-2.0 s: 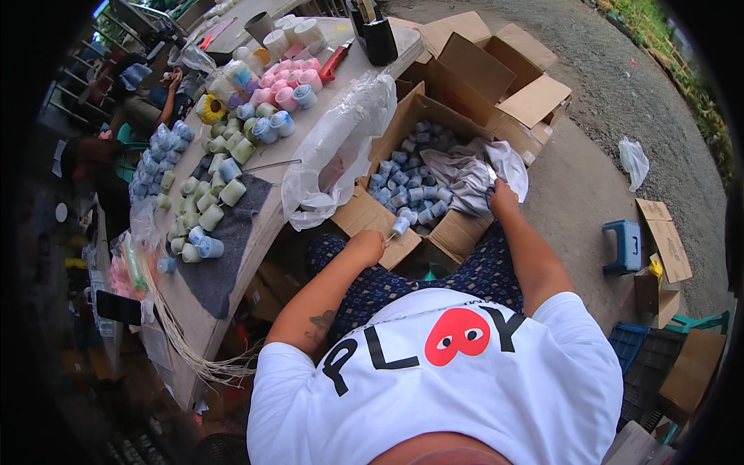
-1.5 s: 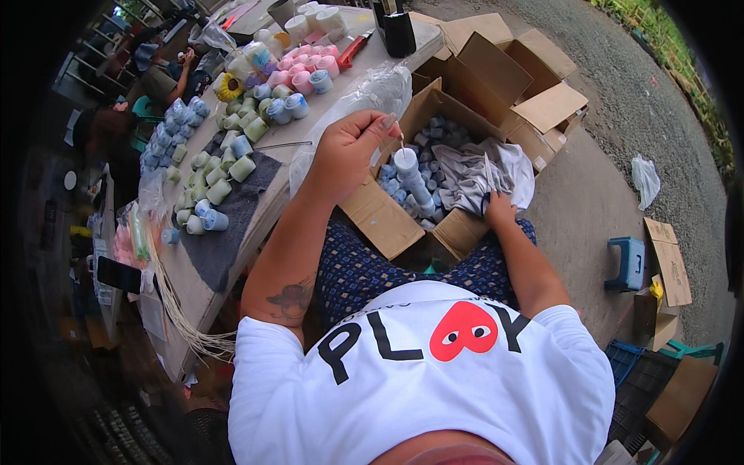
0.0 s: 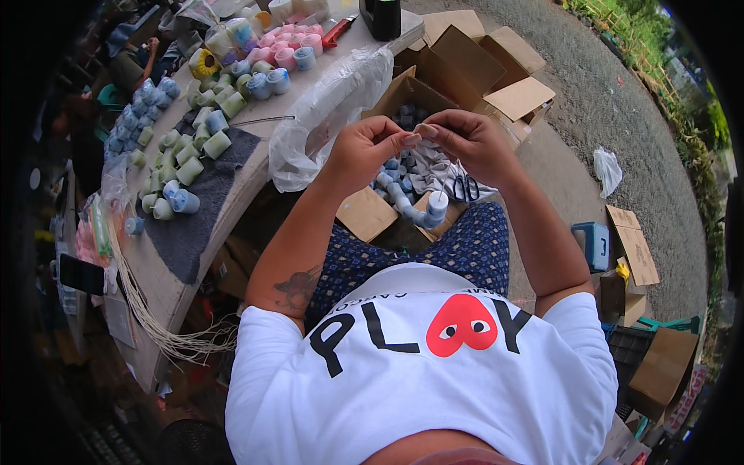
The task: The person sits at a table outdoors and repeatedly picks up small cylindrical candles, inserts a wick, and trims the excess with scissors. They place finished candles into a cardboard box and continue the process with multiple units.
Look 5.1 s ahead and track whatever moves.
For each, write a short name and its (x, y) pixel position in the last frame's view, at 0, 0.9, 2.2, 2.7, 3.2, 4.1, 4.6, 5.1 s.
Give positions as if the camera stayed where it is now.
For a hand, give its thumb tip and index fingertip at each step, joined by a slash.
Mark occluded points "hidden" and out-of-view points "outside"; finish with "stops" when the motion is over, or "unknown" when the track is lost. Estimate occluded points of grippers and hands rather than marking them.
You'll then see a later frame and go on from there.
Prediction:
string of blue-and-white candles on a wick: (405, 205) (403, 205) (373, 218) (374, 192) (393, 201) (393, 200) (392, 201) (339, 209)
left hand: (404, 136)/(407, 140) (418, 161)/(421, 168) (400, 177)/(401, 179) (375, 183)/(375, 184) (387, 193)/(387, 192) (388, 190)/(387, 190) (390, 187)/(390, 188) (389, 183)/(388, 187)
right hand: (426, 128)/(420, 132) (439, 167)/(435, 165) (434, 172)/(432, 168) (413, 180)/(409, 175) (406, 197)/(405, 194) (404, 196)/(403, 194) (398, 195)/(396, 198) (398, 185)/(393, 194)

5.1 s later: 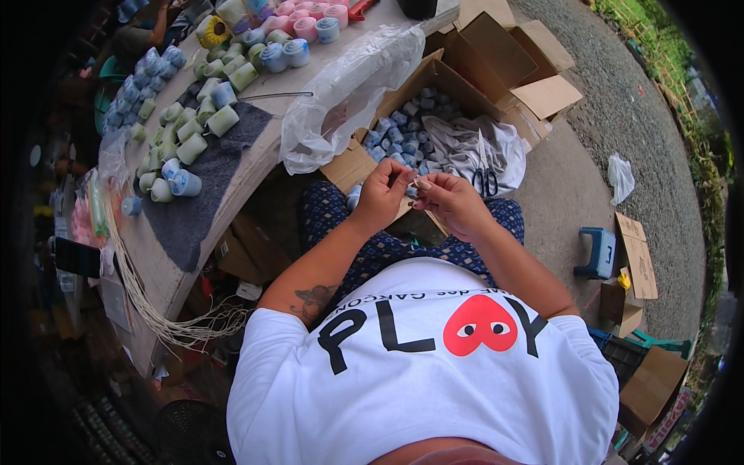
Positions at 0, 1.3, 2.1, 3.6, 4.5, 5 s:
string of blue-and-white candles on a wick: (356, 198) (418, 189) (359, 196) (418, 189) stops
right hand: (422, 178)/(416, 186) (429, 180)/(429, 175) (415, 183)/(409, 181) (425, 179)/(426, 176) stops

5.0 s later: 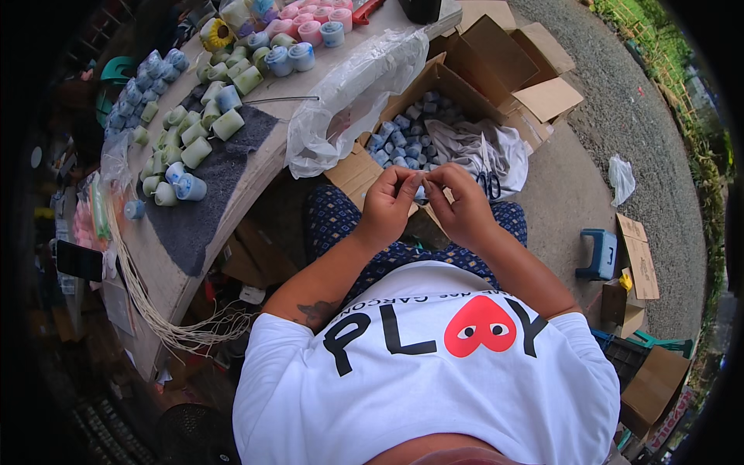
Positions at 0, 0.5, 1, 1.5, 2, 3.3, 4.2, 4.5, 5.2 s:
right hand: (426, 188)/(427, 182) (430, 188)/(422, 186) (433, 186)/(434, 178) (440, 176)/(434, 167) (430, 179)/(427, 171) (433, 185)/(429, 172) (438, 191)/(432, 180) (433, 191)/(434, 184) (435, 191)/(438, 184)

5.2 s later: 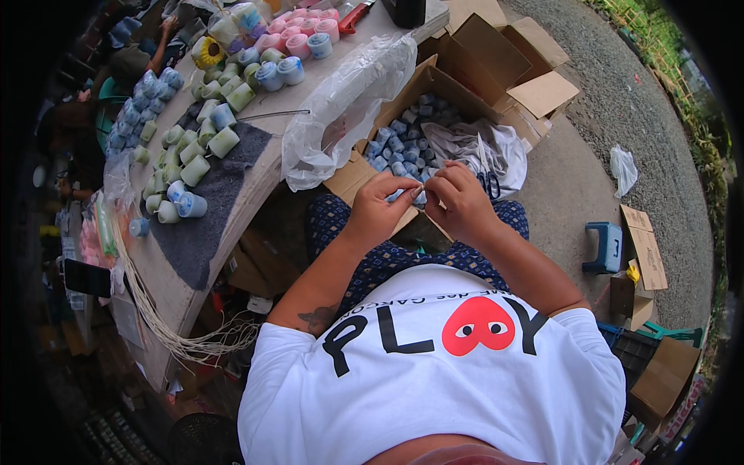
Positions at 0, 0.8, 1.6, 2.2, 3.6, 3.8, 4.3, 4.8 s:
string of blue-and-white candles on a wick: (407, 196) (411, 189) (381, 210) (405, 191) (415, 197) stops
scissors with dark blue handles: (486, 173) (486, 173) (486, 173) hidden (607, 155) (482, 158) (471, 157) (494, 147)
single blue-and-white candle: hidden hidden hidden (365, 186) (402, 169) (403, 175) stops
left hand: (415, 192)/(416, 185) (404, 197)/(405, 200) (370, 231)/(364, 186) (384, 191)/(367, 162) (422, 178)/(406, 157) (421, 176)/(404, 156) stops
right hand: (430, 196)/(432, 189) (423, 212)/(423, 203) (408, 194)/(410, 187) (467, 154)/(468, 144) (551, 160)/(580, 107) (459, 180)/(483, 130) (445, 186)/(462, 138) (446, 175)/(462, 124)

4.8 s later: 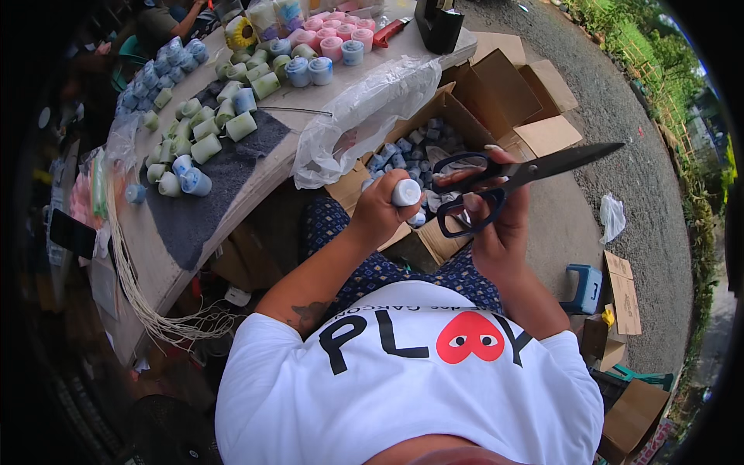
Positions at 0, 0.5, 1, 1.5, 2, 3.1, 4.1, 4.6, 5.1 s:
string of blue-and-white candles on a wick: (416, 216) (407, 207) (407, 203) (408, 200) (400, 193) (431, 196) (298, 202) (221, 139) (207, 158)
scissors with dark blue handles: (507, 180) (474, 172) (407, 224) (402, 218) (485, 184) (480, 191) stops
single blue-and-white candle: (406, 193) (382, 172) (354, 163) (360, 165) (357, 177) (195, 120) (185, 101) stops
left hand: (424, 197)/(411, 174) (395, 176)/(394, 169) (335, 151)/(362, 150) (340, 154)/(367, 154) (342, 164)/(360, 171) (208, 129)/(188, 109) (266, 236)/(262, 207) (193, 146)/(186, 121) (196, 183)/(183, 161)
right hand: (458, 198)/(482, 154) (446, 201)/(443, 163) (423, 231)/(393, 242) (404, 221)/(386, 233) (480, 195)/(491, 183) (472, 126)/(461, 119) unknown

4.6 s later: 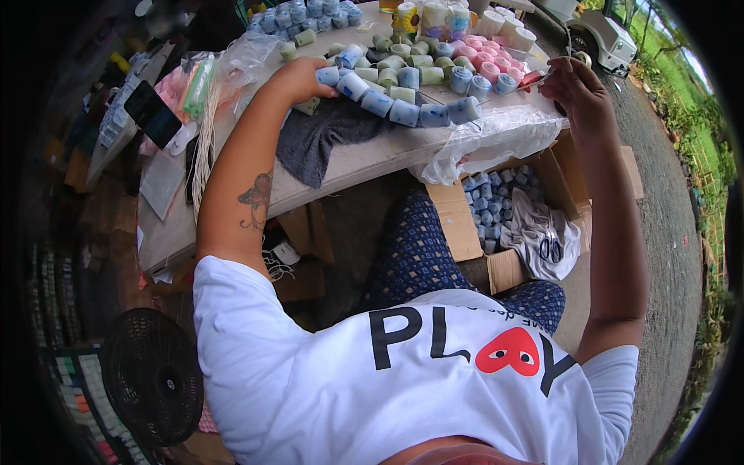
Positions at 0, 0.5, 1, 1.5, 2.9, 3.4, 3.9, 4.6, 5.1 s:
string of blue-and-white candles on a wick: (378, 102) (364, 112) (363, 109) (367, 109) (373, 108) stops
left hand: (333, 96)/(331, 71) (326, 130)/(324, 104) (446, 117)/(458, 92) (453, 141)/(458, 107) (503, 176)/(506, 172) (498, 181)/(495, 178) (499, 174)/(499, 168) (493, 173)/(493, 180) (495, 176)/(491, 183)
right hand: (564, 64)/(547, 62) (549, 127)/(530, 123) (552, 120)/(537, 117) (521, 161)/(517, 156) (509, 186)/(509, 179) (520, 185)/(522, 176) (503, 191)/(499, 189) stops

